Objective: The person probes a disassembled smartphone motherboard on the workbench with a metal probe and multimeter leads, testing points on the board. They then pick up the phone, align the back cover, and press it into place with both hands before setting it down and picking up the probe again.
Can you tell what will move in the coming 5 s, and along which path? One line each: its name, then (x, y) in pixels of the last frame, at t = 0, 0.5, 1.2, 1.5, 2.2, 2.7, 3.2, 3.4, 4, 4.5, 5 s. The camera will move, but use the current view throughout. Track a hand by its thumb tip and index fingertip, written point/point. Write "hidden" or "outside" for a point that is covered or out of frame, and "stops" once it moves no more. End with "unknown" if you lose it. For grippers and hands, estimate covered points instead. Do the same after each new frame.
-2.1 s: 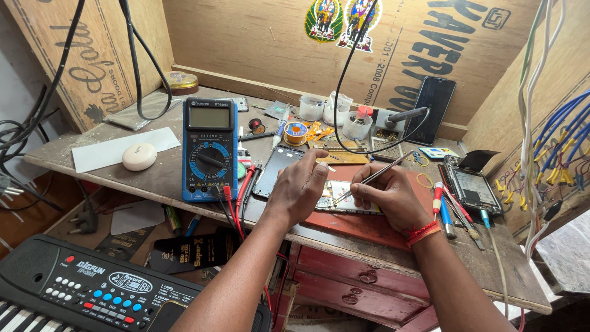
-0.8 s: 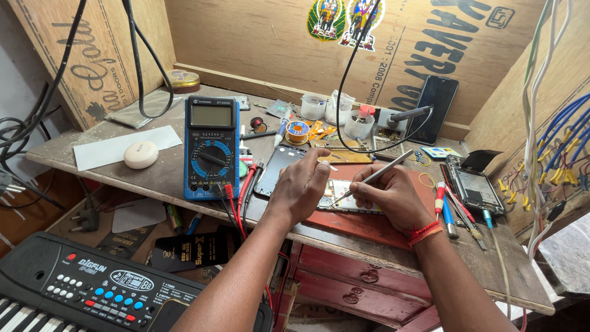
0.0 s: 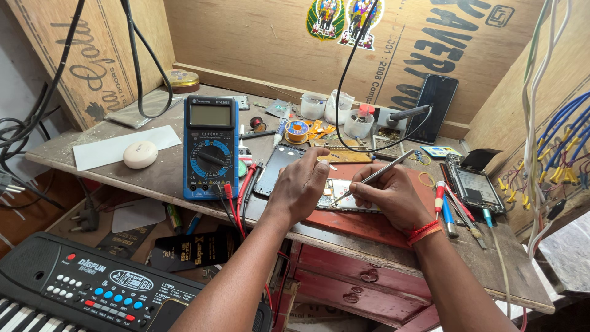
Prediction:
right hand: (353, 185)/(353, 186) (354, 186)/(355, 187) (359, 182)/(360, 183) (362, 180)/(362, 181) (352, 185)/(347, 175) (360, 171)/(359, 175) (358, 175)/(355, 180) (358, 176)/(357, 181) (357, 176)/(355, 182) (352, 184)/(347, 180) (353, 183)/(347, 182)

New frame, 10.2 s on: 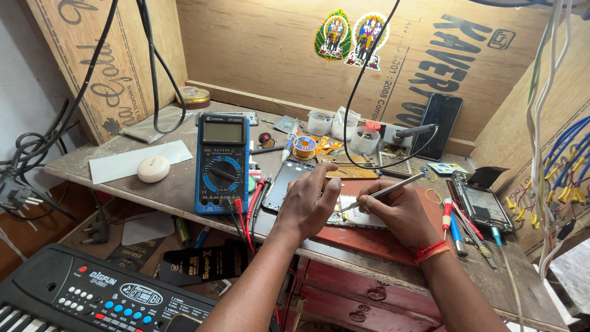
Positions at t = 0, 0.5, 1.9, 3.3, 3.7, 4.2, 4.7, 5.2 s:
left hand: (339, 179)/(334, 166) (338, 178)/(333, 166) (336, 178)/(331, 166) (333, 175)/(328, 164) (330, 170)/(327, 163) stops

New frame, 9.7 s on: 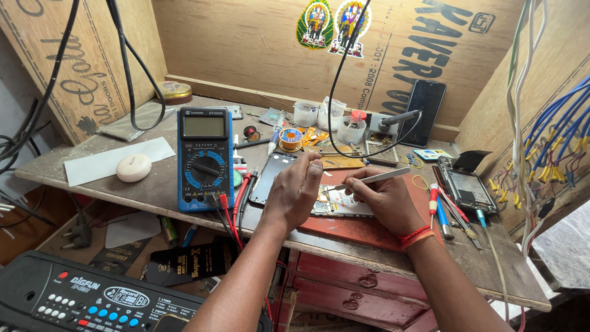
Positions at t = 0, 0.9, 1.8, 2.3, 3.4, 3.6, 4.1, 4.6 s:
silver metal tweezers: (368, 180) (370, 180) (371, 174) (346, 189) (342, 179) (341, 179) (347, 183) (345, 182)
left hand: (318, 160)/(316, 155) (317, 161)/(317, 156) (325, 161)/(319, 154) (328, 186)/(326, 169) (328, 189)/(312, 198) (325, 199)/(304, 202) (310, 190)/(294, 205) (314, 193)/(296, 200)
right hand: (351, 182)/(346, 184) (352, 180)/(349, 183) (359, 169)/(348, 169) (338, 187)/(332, 171) (332, 175)/(336, 167) (331, 173)/(335, 165) (338, 176)/(337, 162) (337, 176)/(336, 162)

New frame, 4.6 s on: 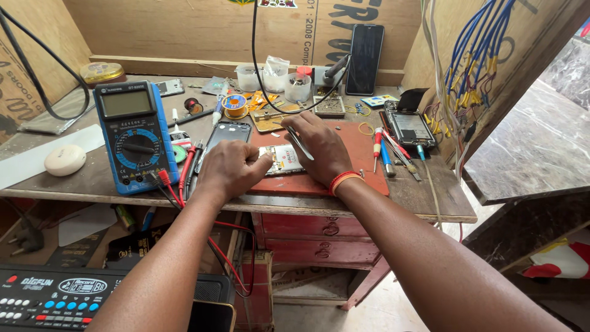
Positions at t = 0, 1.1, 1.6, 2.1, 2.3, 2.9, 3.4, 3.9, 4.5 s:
silver metal tweezers: (298, 142) (329, 109) (318, 130) (324, 130) (328, 134) (313, 143) (338, 124) (298, 137) (324, 129)
left hand: (269, 158)/(254, 167) (255, 150)/(241, 167) (258, 150)/(242, 168) (261, 149)/(246, 168) (262, 149)/(248, 167) (266, 147)/(255, 166) (264, 148)/(248, 167) stops
right hand: (289, 138)/(285, 124) (313, 115)/(318, 130) (303, 139)/(299, 136) (303, 138)/(307, 135) (304, 143)/(304, 139) (299, 156)/(295, 149) (319, 120)/(318, 116) (299, 140)/(294, 131) (337, 132)/(329, 132)

